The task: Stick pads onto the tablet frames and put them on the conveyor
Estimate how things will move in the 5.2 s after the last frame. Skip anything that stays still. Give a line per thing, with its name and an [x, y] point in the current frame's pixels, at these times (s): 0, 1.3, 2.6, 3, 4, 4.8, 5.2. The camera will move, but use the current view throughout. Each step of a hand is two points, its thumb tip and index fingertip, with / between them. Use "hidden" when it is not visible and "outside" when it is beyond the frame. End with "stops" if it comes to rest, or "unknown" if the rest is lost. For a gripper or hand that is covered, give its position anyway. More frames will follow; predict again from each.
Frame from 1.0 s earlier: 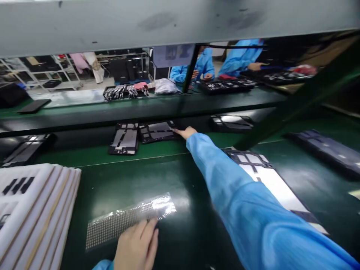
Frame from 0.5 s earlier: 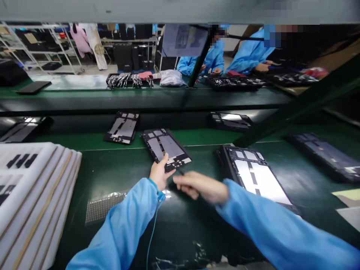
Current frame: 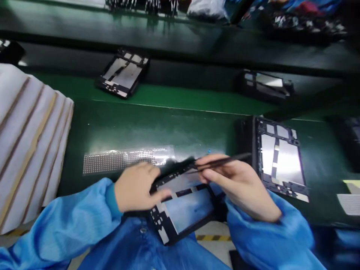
black tablet frame with silver panel: [184, 202] [180, 194] stops
black tweezers: [220, 161] [183, 189] [194, 169] [188, 187] [187, 151] [182, 156] [171, 154]
left hand: [163, 183]/[156, 176] [151, 158]/[150, 159] stops
right hand: [200, 170]/[193, 164] [169, 191]/[168, 185] [177, 171]/[177, 167] [172, 189]/[171, 183] [174, 159]/[174, 157] [169, 165]/[166, 161] [160, 162]/[157, 161]

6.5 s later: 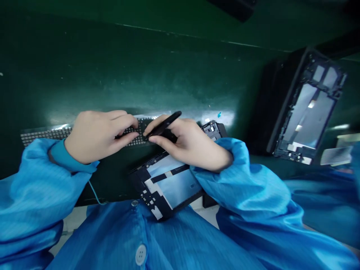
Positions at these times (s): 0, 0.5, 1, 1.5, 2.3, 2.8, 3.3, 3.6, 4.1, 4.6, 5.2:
black tablet frame with silver panel: [174, 173] [174, 173] [189, 169] [187, 166] outside outside outside outside outside hidden hidden
black tablet frame with silver panel: [233, 7] [233, 7] [233, 7] [233, 7] [233, 7] outside [185, 183] [174, 177] stops
black tweezers: [163, 125] [184, 116] [268, 187] [260, 197] hidden hidden hidden [184, 119] [158, 95] [181, 175] [177, 125]
left hand: [135, 128]/[134, 127] [132, 128]/[132, 124] [172, 183]/[159, 144] [169, 181]/[156, 142] [61, 121]/[65, 115] [83, 96]/[104, 110] [177, 196]/[174, 180] [134, 127]/[133, 128] [130, 127]/[133, 124] [130, 128]/[135, 124] [131, 133]/[135, 130]
right hand: [152, 139]/[146, 137] [164, 135]/[164, 133] [241, 181]/[242, 179] [242, 186]/[243, 187] outside outside [353, 212]/[295, 209] [154, 130]/[153, 124] [135, 108]/[138, 108] [166, 173]/[166, 169] [148, 139]/[146, 134]

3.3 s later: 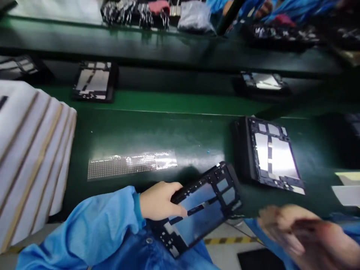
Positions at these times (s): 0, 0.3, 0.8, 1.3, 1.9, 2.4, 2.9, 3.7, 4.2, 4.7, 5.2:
black tablet frame with silver panel: [194, 208] [184, 202] stops
black tweezers: hidden [182, 155] [167, 143] [186, 190] [179, 158] [170, 147] [183, 157] [173, 150] [170, 150] [216, 174] [187, 154]
left hand: [187, 215]/[184, 202] [153, 160]/[152, 162] [150, 161]/[150, 160] [150, 162]/[152, 160] [150, 166]/[152, 164] [151, 166]/[151, 166] [150, 165]/[151, 165] [150, 164]/[151, 164] stops
right hand: [307, 218]/[274, 221] [167, 160]/[165, 158] [155, 149]/[156, 149] [177, 192]/[175, 186] [163, 167]/[161, 164] [158, 156]/[160, 155] [167, 164]/[169, 162] [161, 159]/[161, 157] [157, 157]/[160, 157] [198, 173]/[200, 171] [170, 162]/[169, 159]

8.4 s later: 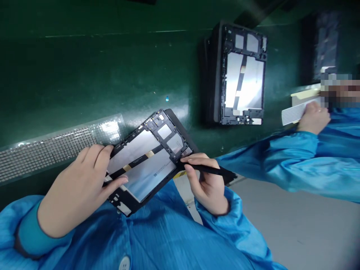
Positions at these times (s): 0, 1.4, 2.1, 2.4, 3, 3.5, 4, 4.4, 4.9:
black tablet frame with silver panel: [147, 162] outside outside outside hidden hidden hidden hidden hidden
black tablet frame with silver panel: hidden outside [145, 171] [130, 167] stops
black tweezers: [208, 170] hidden [221, 164] [99, 119] [95, 119] [117, 165] [104, 125] [99, 123] [126, 159]
left hand: [127, 175]/[116, 149] [30, 143]/[4, 127] [120, 191]/[119, 172] [87, 138]/[91, 138] [93, 138]/[94, 137] [92, 139]/[96, 136] stops
right hand: [187, 164]/[188, 162] outside [210, 169]/[189, 173] [91, 135]/[89, 132] [86, 137]/[90, 135] [108, 169]/[97, 167] [94, 137]/[93, 134] [90, 137]/[92, 134] [115, 164]/[105, 160]

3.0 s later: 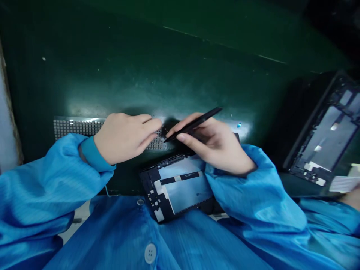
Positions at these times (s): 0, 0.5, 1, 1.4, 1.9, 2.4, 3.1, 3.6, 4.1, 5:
black tweezers: [193, 124] [198, 178] [189, 130] [191, 127] [208, 176] [186, 131] [269, 158] [248, 160] [189, 132] [257, 156]
right hand: [174, 138]/[171, 135] [173, 174]/[175, 171] [170, 137]/[168, 133] [171, 137]/[172, 134] [179, 170]/[184, 168] [169, 140]/[165, 135] [232, 148]/[236, 147] [213, 155]/[216, 149] [170, 143]/[166, 139] [223, 150]/[228, 148]

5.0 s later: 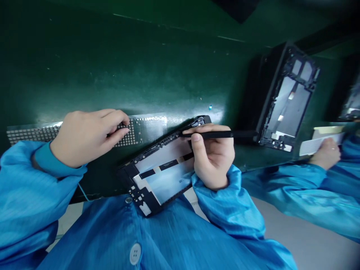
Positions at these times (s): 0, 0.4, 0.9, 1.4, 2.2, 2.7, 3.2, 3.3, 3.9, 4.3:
black tablet frame with silver panel: [166, 166] [166, 166] [166, 166] [173, 165] [174, 164] [215, 166] hidden hidden hidden hidden
black tablet frame with silver panel: [239, 8] [239, 8] [239, 8] [239, 8] [239, 8] [239, 8] [239, 8] hidden [115, 25] [169, 166]
black tweezers: [219, 134] [171, 131] [157, 130] [263, 172] [243, 188] [249, 202] [237, 194] [234, 192] [202, 169] [264, 161]
left hand: [124, 125]/[123, 126] [124, 127]/[123, 126] [124, 127]/[124, 126] [150, 184]/[139, 148] [149, 179]/[139, 147] [175, 195]/[175, 153] [71, 110]/[60, 86] [83, 116]/[79, 96] [119, 48]/[114, 56] [154, 186]/[156, 169]
right hand: [191, 134]/[194, 131] [151, 142]/[148, 137] [140, 137]/[137, 137] [240, 172]/[240, 168] [217, 179]/[225, 177] [216, 177]/[224, 162] outside outside [172, 152]/[171, 172] [240, 165]/[221, 151]

